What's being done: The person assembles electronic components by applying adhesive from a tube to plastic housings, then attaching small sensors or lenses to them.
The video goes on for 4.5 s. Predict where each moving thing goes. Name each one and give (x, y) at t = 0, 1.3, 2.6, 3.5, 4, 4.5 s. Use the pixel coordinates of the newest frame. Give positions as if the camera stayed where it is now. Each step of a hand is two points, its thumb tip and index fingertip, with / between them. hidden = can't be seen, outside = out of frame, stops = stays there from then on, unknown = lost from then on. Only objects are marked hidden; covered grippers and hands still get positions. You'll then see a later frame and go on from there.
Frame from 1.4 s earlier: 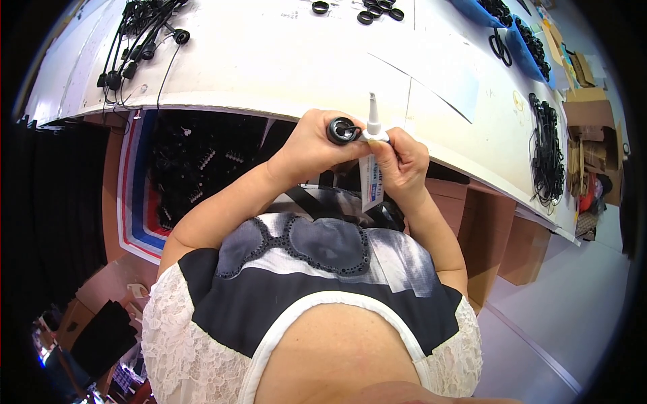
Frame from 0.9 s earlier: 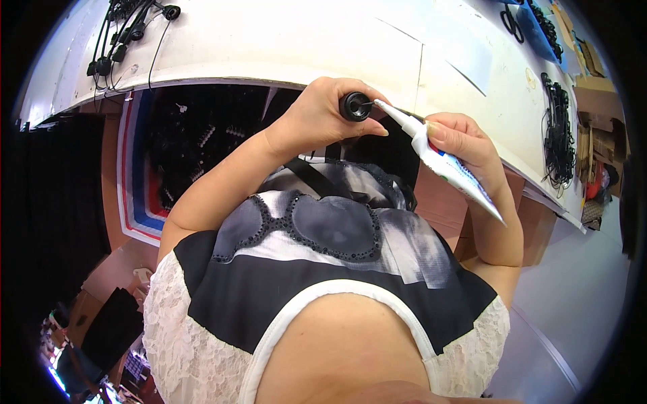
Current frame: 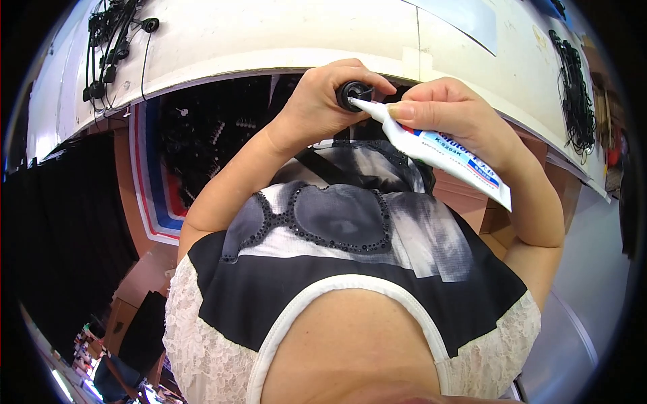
white adhesive tube: (435, 148) (458, 9) stops
black housing with flexible stem and wire: (353, 96) (369, 57) (313, 52) (304, 45) (346, 44) (346, 56)
small clear lens: hidden hidden hidden outside (346, 36) (350, 55)
left hand: (379, 115)/(391, 91) (402, 76)/(397, 13) (329, 92)/(339, 24) (302, 67)/(327, 43) (350, 65)/(359, 50) (351, 82)/(359, 64)
right hand: (397, 107)/(396, 133) (344, 121)/(334, 101) outside outside (362, 45)/(345, 22) outside

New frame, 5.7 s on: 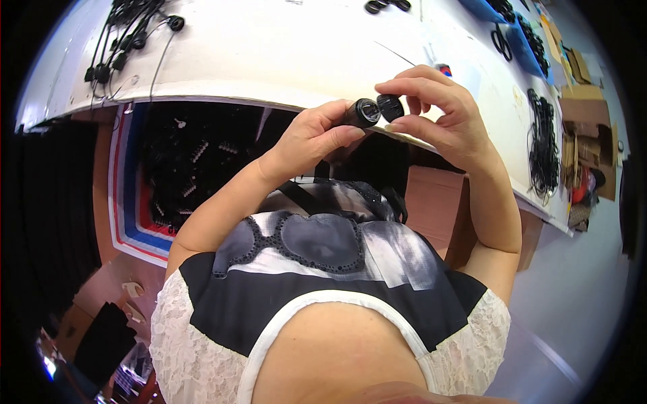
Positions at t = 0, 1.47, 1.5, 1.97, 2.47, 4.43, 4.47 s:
black housing with flexible stem and wire: (365, 113) (390, 133) (391, 133) (400, 135) (393, 38) (552, 132) (546, 118)
black plastic ring cap: (390, 107) (409, 132) (410, 132) (420, 138) (390, 22) hidden hidden
left hand: (359, 133)/(369, 121) (392, 151)/(395, 133) (393, 151)/(395, 131) (401, 153)/(400, 129) (397, 54)/(415, 43) (346, 91)/(352, 71) (328, 79)/(332, 58)
right hand: (395, 122)/(385, 89) (404, 143)/(419, 128) (405, 141)/(419, 128) (415, 140)/(423, 134) (410, 176)/(407, 181) (553, 128)/(554, 123) (545, 121)/(546, 114)

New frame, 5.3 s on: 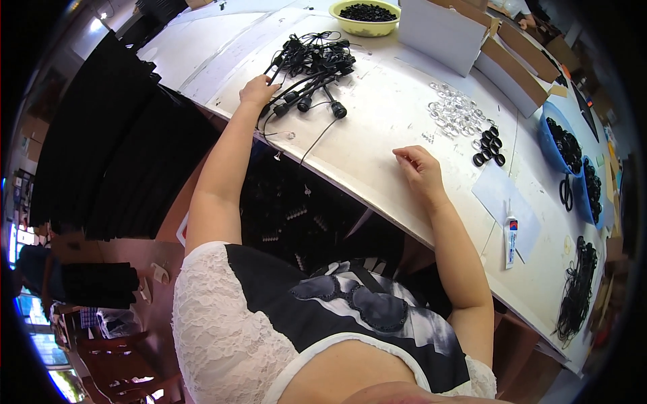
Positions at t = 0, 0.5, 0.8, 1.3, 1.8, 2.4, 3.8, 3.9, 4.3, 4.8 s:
black housing with flexible stem and wire: (267, 85) (251, 17) (308, 127) (441, 152) (429, 191) (399, 160) hidden hidden hidden hidden
left hand: (274, 84)/(268, 81) (253, 38)/(251, 35) (271, 41)/(274, 29) (410, 195)/(412, 177) (435, 197)/(458, 184) (393, 152)/(414, 134) (417, 268)/(413, 269) (416, 274)/(412, 274) (411, 279)/(408, 277) (411, 278)/(409, 276)
right hand: (401, 159)/(396, 154) (402, 160)/(397, 155) (452, 141)/(439, 129) (433, 265)/(435, 256) (422, 277)/(425, 269) (410, 274)/(408, 270) (426, 279)/(421, 284) (426, 281)/(422, 286) stops

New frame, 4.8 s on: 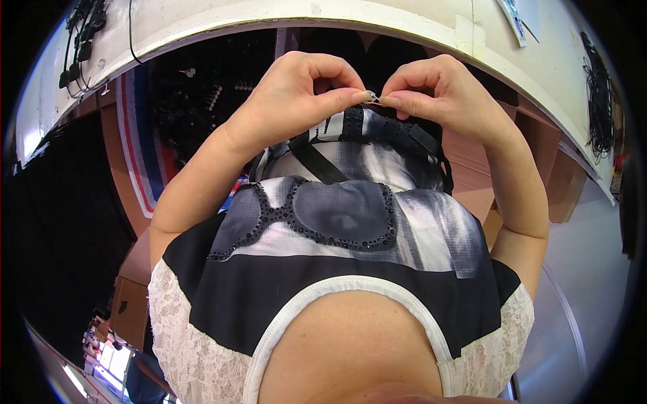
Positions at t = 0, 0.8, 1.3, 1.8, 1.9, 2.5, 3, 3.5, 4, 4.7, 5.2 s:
white adhesive tube: (512, 17) (512, 17) (512, 17) (512, 17) (512, 17) (512, 17) (512, 17) (486, 5) (436, 62) (425, 76) (416, 69)
black housing with flexible stem and wire: hidden hidden hidden hidden hidden hidden (363, 20) outside (367, 18) (367, 38) (356, 36)
left hand: (362, 99)/(358, 97) (366, 68)/(372, 63) (372, 71)/(372, 75) (370, 55)/(377, 58) (370, 55)/(378, 60) (377, 69)/(383, 60) (393, 49)/(397, 17) (404, 9)/outside (419, 36)/(416, 23) (423, 63)/(412, 53) (411, 61)/(400, 50)
right hand: (390, 102)/(390, 107) (393, 77)/(391, 61) (400, 79)/(395, 67) (404, 79)/(394, 66) (405, 80)/(393, 69) (412, 60)/(404, 45) (425, 96)/(425, 90) outside (448, 44)/(440, 46) (415, 55)/(429, 61) (405, 49)/(423, 62)

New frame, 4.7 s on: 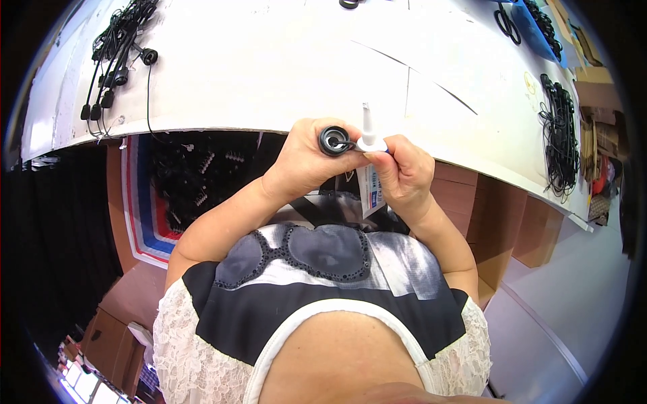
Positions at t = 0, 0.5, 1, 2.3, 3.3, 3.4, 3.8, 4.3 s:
white adhesive tube: (370, 170) (365, 167) (366, 164) (402, 213) (417, 187) (426, 184) (443, 90) (450, 82)
black housing with flexible stem and wire: (335, 140) (328, 138) (329, 136) (341, 162) (349, 144) (346, 131) (358, 152) (361, 111)
left hand: (371, 158)/(365, 149) (364, 156)/(358, 147) (365, 155)/(357, 144) (359, 182)/(382, 150) (374, 160)/(386, 135) (376, 154)/(384, 128) (368, 180)/(381, 143) (396, 148)/(403, 90)
right hand: (366, 153)/(377, 154) (359, 149)/(373, 155) (360, 146)/(376, 153) (381, 172)/(370, 189) (398, 148)/(391, 173) (409, 144)/(401, 168) (446, 62)/(449, 69) (330, 158)/(320, 141)

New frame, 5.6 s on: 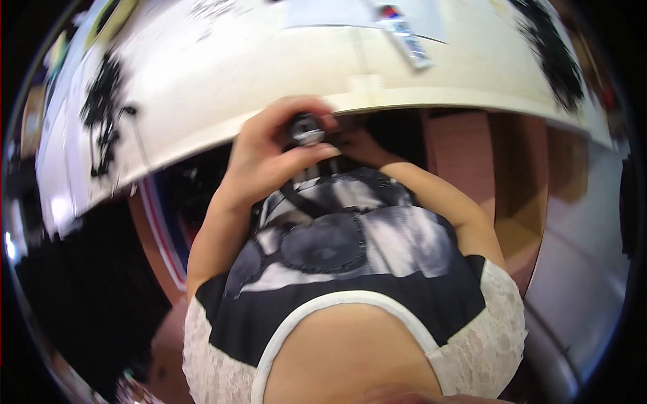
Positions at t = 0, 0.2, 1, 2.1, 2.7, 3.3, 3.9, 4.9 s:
black housing with flexible stem and wire: (306, 129) (312, 130) (315, 136) (301, 125) (275, 103) (254, 96) (185, 152) (215, 138)
left hand: (323, 157)/(321, 114) (310, 168)/(316, 124) (288, 148)/(315, 139) (326, 147)/(321, 109) (284, 124)/(268, 96) (243, 125)/(254, 102) (205, 163)/(191, 140) (211, 162)/(240, 128)
right hand: (326, 152)/(324, 147) (320, 153)/(316, 150) (323, 152)/(319, 148) (312, 146)/(306, 135) (312, 158)/(299, 136) (307, 150)/(313, 150) (236, 21)/(222, 12) (282, 55)/(285, 38)

